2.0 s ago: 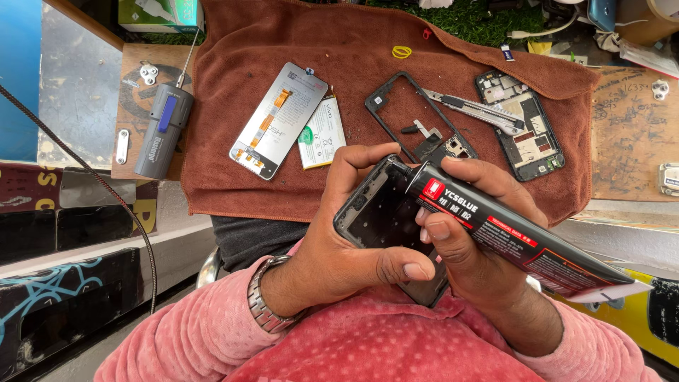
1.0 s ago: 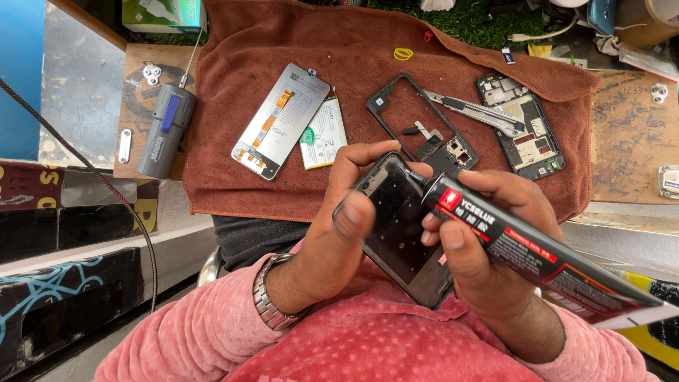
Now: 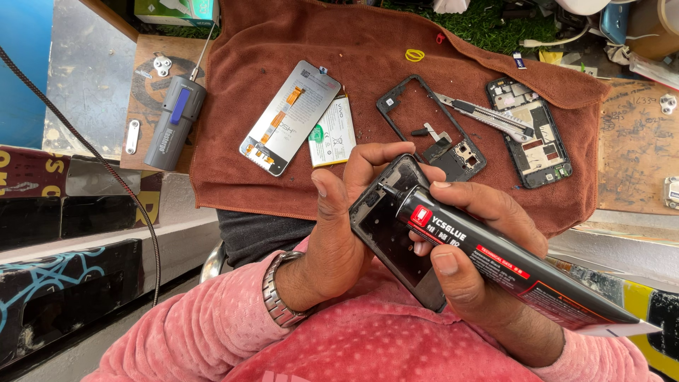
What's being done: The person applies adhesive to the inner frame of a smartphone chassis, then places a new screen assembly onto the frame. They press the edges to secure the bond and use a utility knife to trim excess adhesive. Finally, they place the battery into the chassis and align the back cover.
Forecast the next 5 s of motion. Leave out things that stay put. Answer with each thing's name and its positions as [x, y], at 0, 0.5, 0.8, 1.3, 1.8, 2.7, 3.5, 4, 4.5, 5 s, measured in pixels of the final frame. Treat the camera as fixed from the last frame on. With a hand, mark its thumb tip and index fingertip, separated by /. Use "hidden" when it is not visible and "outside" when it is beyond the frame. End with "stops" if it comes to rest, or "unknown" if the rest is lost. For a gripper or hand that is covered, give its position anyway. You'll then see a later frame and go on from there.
black and red glue tube: [511, 267] [498, 278] [496, 279] [489, 281] [495, 276] [487, 282] [504, 279] [573, 258] [473, 308] [460, 314]
phone chassis with black and grey plate: [401, 233] [398, 235] [398, 234] [396, 234] [398, 234] [400, 232] [407, 229] [398, 261] [412, 226] [416, 218]
left hand: [314, 173]/[408, 151] [301, 170]/[409, 150] [302, 172]/[412, 150] [300, 169]/[411, 150] [303, 167]/[411, 149] [306, 166]/[412, 147] [322, 171]/[418, 141] [393, 172]/[454, 213] [385, 170]/[438, 198] [378, 155]/[452, 206]
right hand: [440, 247]/[445, 188] [426, 264]/[432, 198] [424, 266]/[432, 201] [420, 269]/[428, 202] [424, 266]/[430, 203] [416, 275]/[419, 208] [438, 268]/[434, 211] [570, 291]/[545, 202] [413, 314]/[418, 250] [395, 324]/[393, 260]

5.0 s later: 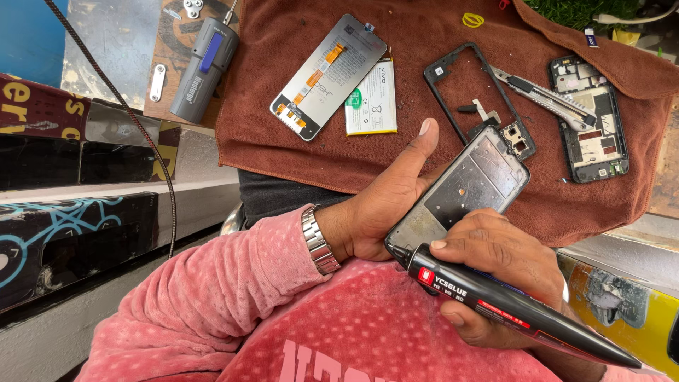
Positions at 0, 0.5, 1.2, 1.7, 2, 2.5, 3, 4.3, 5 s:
black and red glue tube: [513, 308] [519, 305] [520, 299] [521, 298] [528, 283] [532, 282] [533, 284] [534, 294] [614, 202]
left hand: [427, 129]/[499, 194] [427, 127]/[496, 192] [424, 123]/[496, 193] [425, 124]/[500, 188] [424, 122]/[499, 191] [423, 123]/[496, 188] [423, 121]/[497, 182] [419, 122]/[497, 175] [422, 122]/[505, 183]
right hand: [437, 309]/[440, 242] [442, 305]/[439, 237] [443, 296]/[445, 229] [447, 293]/[445, 229] [452, 280]/[453, 218] [455, 278]/[457, 216] [456, 277]/[458, 215] [461, 286]/[459, 224] [560, 173]/[566, 142]

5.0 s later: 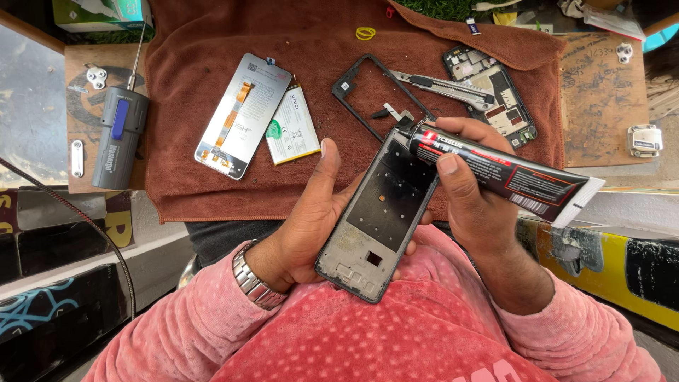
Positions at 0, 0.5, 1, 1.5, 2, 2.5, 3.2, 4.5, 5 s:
black and red glue tube: [499, 173] [491, 176] [491, 177] [490, 181] [488, 185] [488, 188] [484, 190] [479, 198] [480, 197]
right hand: [448, 159]/[450, 129] [438, 163]/[438, 132] [437, 164]/[434, 134] [436, 168]/[431, 137] [435, 173]/[425, 143] [434, 178]/[424, 150] [428, 181]/[422, 151] [423, 192]/[417, 163] [423, 191]/[418, 159]

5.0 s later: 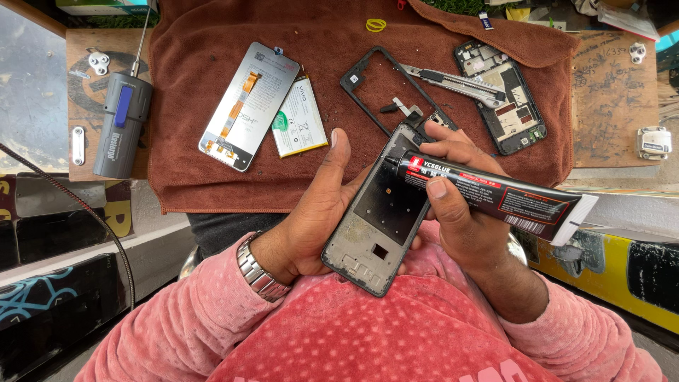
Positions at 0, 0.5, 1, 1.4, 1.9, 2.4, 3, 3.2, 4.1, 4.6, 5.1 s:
black and red glue tube: [492, 194] [489, 201] [488, 201] [479, 208] [482, 202] [479, 206] [475, 214] [478, 211] [474, 216] [471, 223] [468, 226]
right hand: [434, 186]/[429, 154] [427, 191]/[424, 163] [429, 193]/[425, 160] [419, 202]/[414, 166] [426, 193]/[423, 160] [423, 199]/[420, 164] [416, 209]/[410, 173] [415, 206]/[411, 172] [413, 210]/[407, 176] [407, 219]/[400, 181] [405, 227]/[397, 186]

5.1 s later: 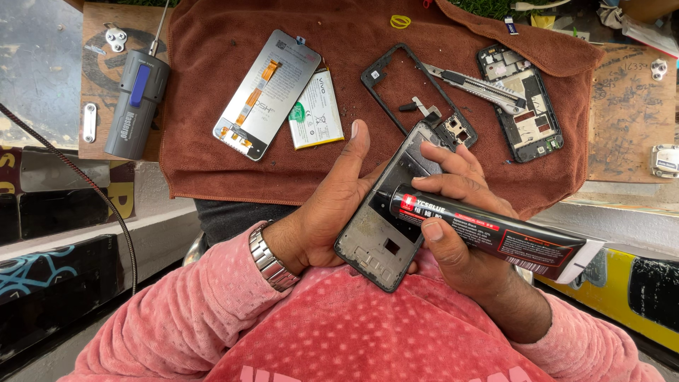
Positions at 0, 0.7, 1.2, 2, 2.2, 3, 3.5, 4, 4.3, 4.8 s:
black and red glue tube: [492, 230] [485, 237] [492, 226] [527, 141] [570, 141] [554, 206] [507, 193] [507, 196] stops
phone chassis with black and grey plate: [395, 206] [395, 206] [396, 207] [405, 214] [416, 172] [426, 197] stops
left hand: [351, 126]/[430, 159] [351, 127]/[431, 158] [351, 126]/[433, 161] [359, 126]/[442, 169] [299, 116]/[404, 115] [388, 244]/[415, 145] [400, 251]/[418, 187] [400, 249]/[418, 189] [398, 248]/[419, 173] [395, 250]/[422, 166]
right hand: [427, 226]/[419, 184] [419, 234]/[411, 194] [430, 217]/[425, 178] [511, 142]/[478, 109] [559, 122]/[514, 107] [505, 206]/[480, 151] [444, 188]/[435, 141] [447, 189]/[435, 146] [445, 191]/[432, 150] [446, 196]/[426, 156]

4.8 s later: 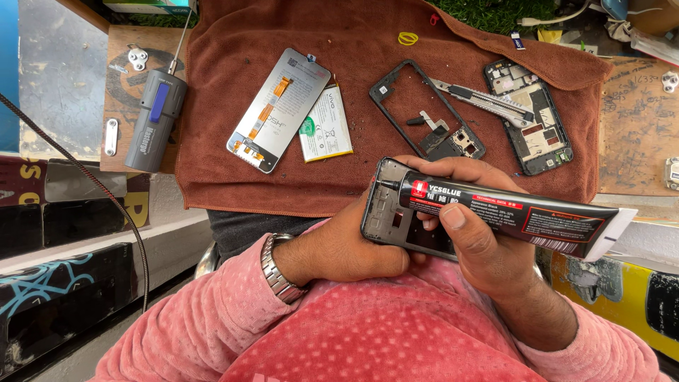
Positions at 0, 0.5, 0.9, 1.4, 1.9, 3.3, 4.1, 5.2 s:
black and red glue tube: [511, 213] [509, 214] [513, 209] [500, 232] [498, 232] [498, 227] [501, 222] [506, 214]
left hand: [402, 261]/[428, 179] [402, 261]/[428, 169] [408, 260]/[427, 185] [409, 261]/[422, 163] stops
right hand: [451, 210]/[431, 170] [451, 213]/[429, 173] [452, 202]/[432, 162] [439, 245]/[415, 202] [437, 247]/[413, 204] [441, 238]/[417, 197] [444, 227]/[424, 187] [444, 215]/[423, 179]

